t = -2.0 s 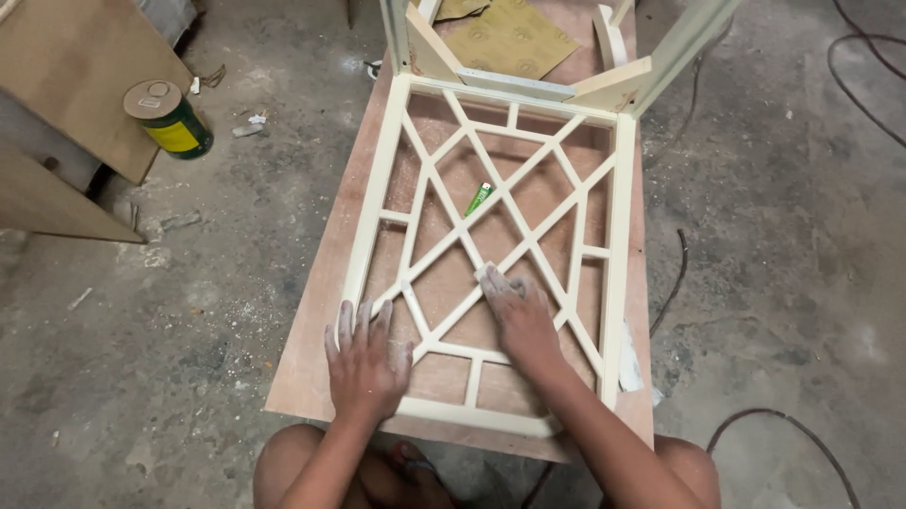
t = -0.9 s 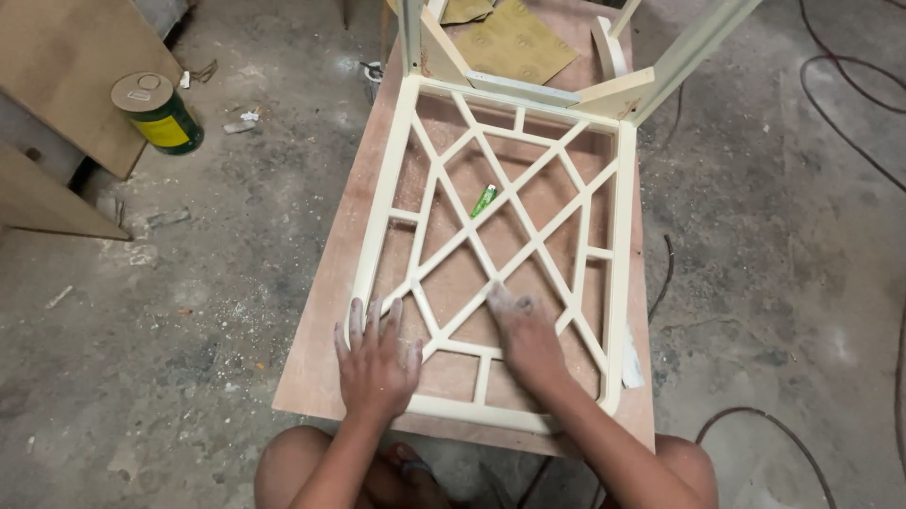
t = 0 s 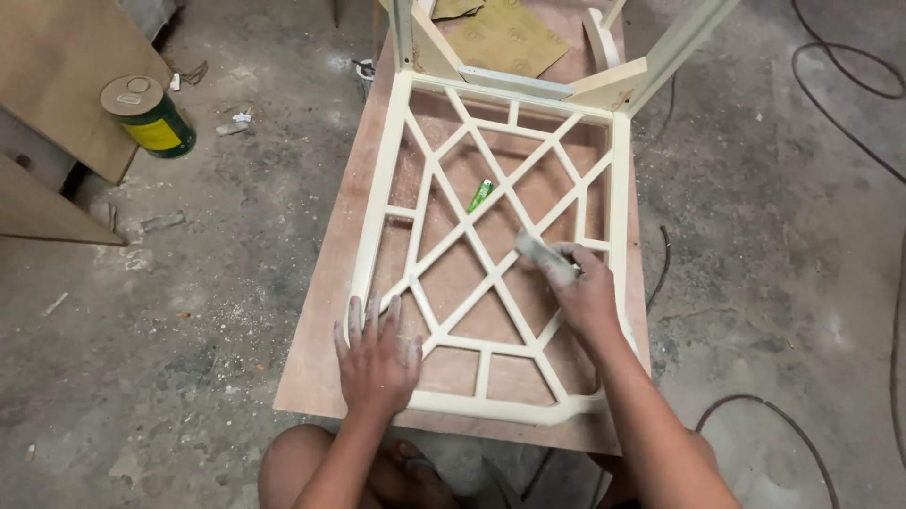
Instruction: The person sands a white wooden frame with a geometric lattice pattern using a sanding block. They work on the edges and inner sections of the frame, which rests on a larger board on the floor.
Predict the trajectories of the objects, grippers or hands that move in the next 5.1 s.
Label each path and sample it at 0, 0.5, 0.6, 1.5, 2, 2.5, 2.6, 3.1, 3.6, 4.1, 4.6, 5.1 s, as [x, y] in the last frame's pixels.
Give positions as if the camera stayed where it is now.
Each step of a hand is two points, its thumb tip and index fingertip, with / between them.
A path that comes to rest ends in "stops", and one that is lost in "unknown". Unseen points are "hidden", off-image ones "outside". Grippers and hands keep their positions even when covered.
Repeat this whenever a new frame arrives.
small whitish sanding block: [538, 253] [496, 276] [496, 273] [492, 282] [497, 273] [494, 266] [485, 287] [495, 272] [497, 269] [495, 268] [492, 270] [486, 276]
right hand: [544, 262]/[547, 255] [483, 313]/[489, 273] [482, 309]/[491, 270] [481, 315]/[491, 275] [484, 321]/[490, 281] [476, 312]/[485, 271] [474, 320]/[481, 278] [477, 315]/[489, 276] [474, 314]/[487, 277] [476, 309]/[486, 270] [485, 308]/[486, 273] [479, 311]/[482, 277]

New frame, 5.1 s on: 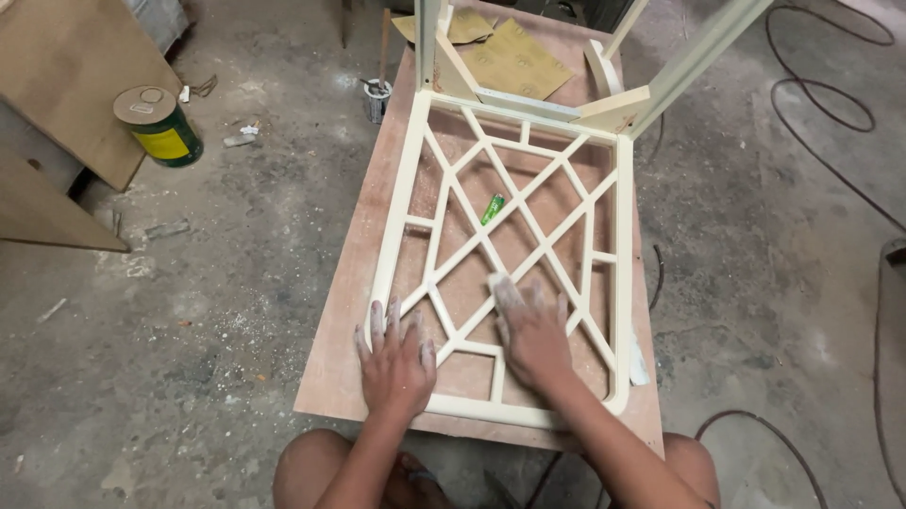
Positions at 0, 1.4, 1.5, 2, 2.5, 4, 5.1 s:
small whitish sanding block: [500, 284] [512, 276] [503, 281] [507, 276] [510, 274] [608, 368] [478, 335]
left hand: [431, 342]/[418, 319] [431, 342]/[418, 319] [430, 342]/[418, 319] [430, 342]/[419, 317] [431, 342]/[418, 318] [521, 366]/[490, 297] [428, 398]/[411, 322]
right hand: [494, 317]/[495, 286] [500, 314]/[503, 280] [494, 324]/[495, 287] [496, 320]/[497, 283] [491, 314]/[500, 280] [604, 381]/[611, 372] [482, 358]/[468, 343]

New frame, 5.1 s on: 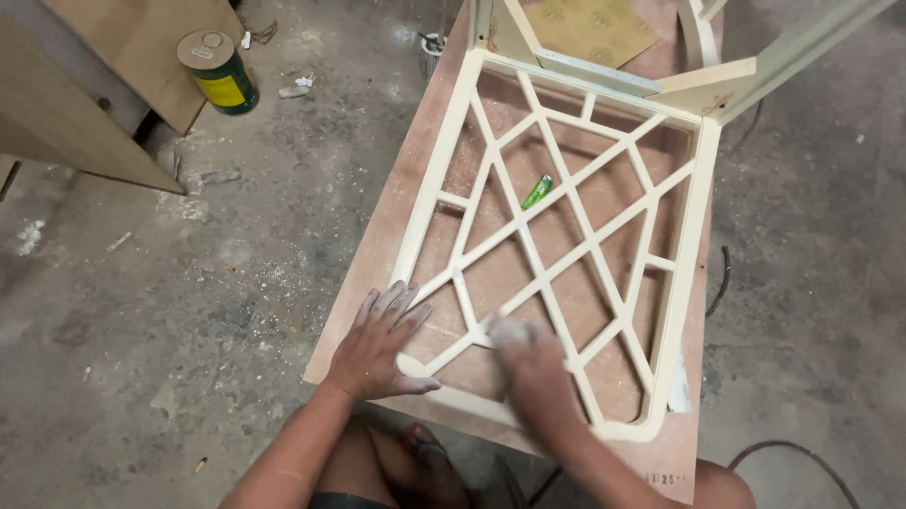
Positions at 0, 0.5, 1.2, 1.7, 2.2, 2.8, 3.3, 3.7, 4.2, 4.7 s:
small whitish sanding block: [501, 331] [503, 342] [511, 326] [452, 363] [463, 357] [451, 369] [469, 352] [462, 364] [557, 329] [564, 477]
left hand: [440, 387]/[432, 305] [439, 386]/[431, 303] [442, 396]/[432, 311] [439, 400]/[432, 306] [434, 397]/[429, 302] [431, 398]/[432, 305] [434, 405]/[432, 302] [435, 408]/[431, 305] [441, 379]/[432, 301] outside/[569, 473]
right hand: [502, 356]/[489, 338] [519, 378]/[492, 347] [511, 359]/[498, 351] [455, 374]/[463, 356] [451, 356]/[474, 356] [440, 368]/[464, 375] [456, 363]/[470, 364] [449, 364]/[469, 365] [546, 339]/[573, 351] [565, 487]/[569, 454]

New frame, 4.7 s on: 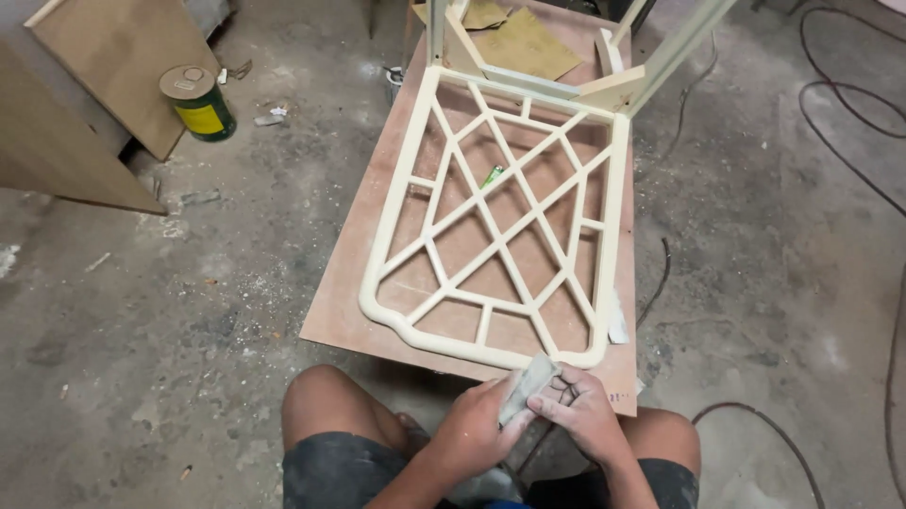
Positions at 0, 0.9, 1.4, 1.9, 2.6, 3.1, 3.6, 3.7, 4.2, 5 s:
small whitish sanding block: [527, 389] [520, 409] [502, 405] [497, 392] [499, 301] [495, 303] [451, 291] [444, 290] [453, 295] [517, 308]
left hand: [531, 414]/[529, 381] [523, 426]/[519, 402] [472, 391]/[481, 366] [498, 409]/[496, 408] [379, 261]/[347, 231] [375, 270]/[356, 237] stops
right hand: [529, 400]/[531, 377] [521, 406]/[515, 403] [510, 411]/[531, 414] [525, 389]/[524, 406] [501, 308]/[520, 308] [488, 305]/[510, 292] [450, 295]/[471, 282] [444, 296]/[465, 284] [454, 300]/[471, 286] [506, 307]/[533, 298]

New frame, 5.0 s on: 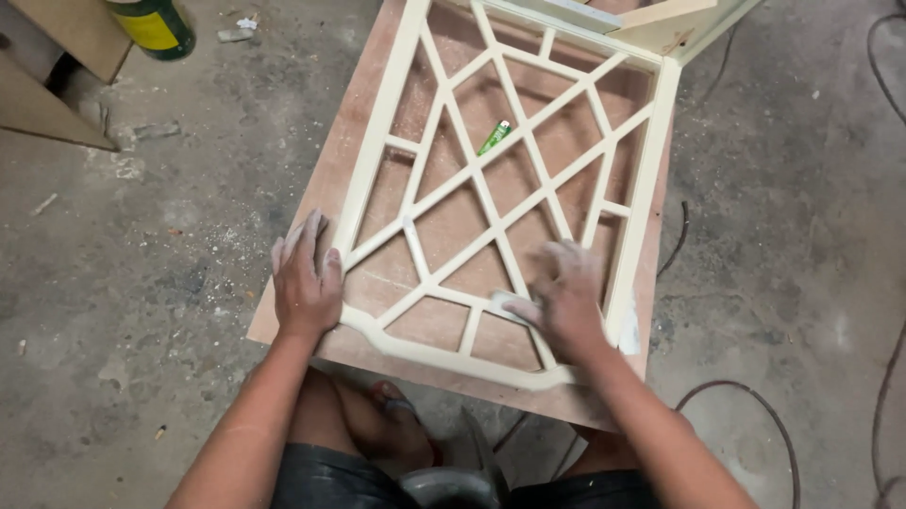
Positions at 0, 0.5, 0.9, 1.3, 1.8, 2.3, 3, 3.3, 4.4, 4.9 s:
small whitish sanding block: [512, 307] [513, 313] [551, 404] [453, 295] [499, 310] [478, 314] [523, 333] [501, 250] [443, 271] [494, 247]
left hand: [335, 254]/[317, 212] [333, 254]/[316, 212] [510, 411]/[525, 387] [450, 327]/[464, 295] [498, 358]/[506, 304] [480, 359]/[491, 305] [517, 384]/[529, 326] [502, 300]/[502, 250] [451, 323]/[454, 272] [509, 290]/[507, 233]
right hand: [499, 306]/[533, 296] [508, 315]/[540, 307] [542, 385]/[554, 387] [605, 307]/[632, 282] [571, 303]/[617, 267] [568, 301]/[617, 265] [576, 302]/[618, 264] [578, 301]/[618, 263] [568, 311]/[603, 275] [566, 312]/[595, 292]

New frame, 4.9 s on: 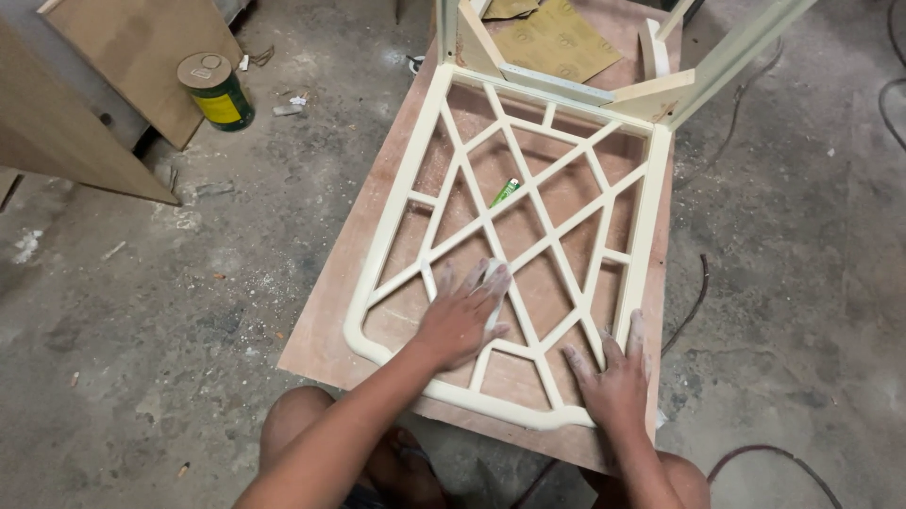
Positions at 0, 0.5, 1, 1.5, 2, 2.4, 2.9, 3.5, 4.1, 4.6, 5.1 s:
small whitish sanding block: [497, 287] [499, 281] [542, 248] [555, 235] [562, 242] [556, 237] [532, 257] [550, 236] [557, 240] [559, 249] [480, 304]
left hand: [510, 327]/[509, 275] [513, 317]/[518, 264] [558, 284]/[562, 237] [553, 275]/[569, 228] [566, 278]/[565, 221] [547, 303]/[558, 221] [514, 281]/[535, 240] [541, 267]/[556, 220] [540, 270]/[564, 229] [543, 273]/[560, 231] [464, 332]/[481, 284]

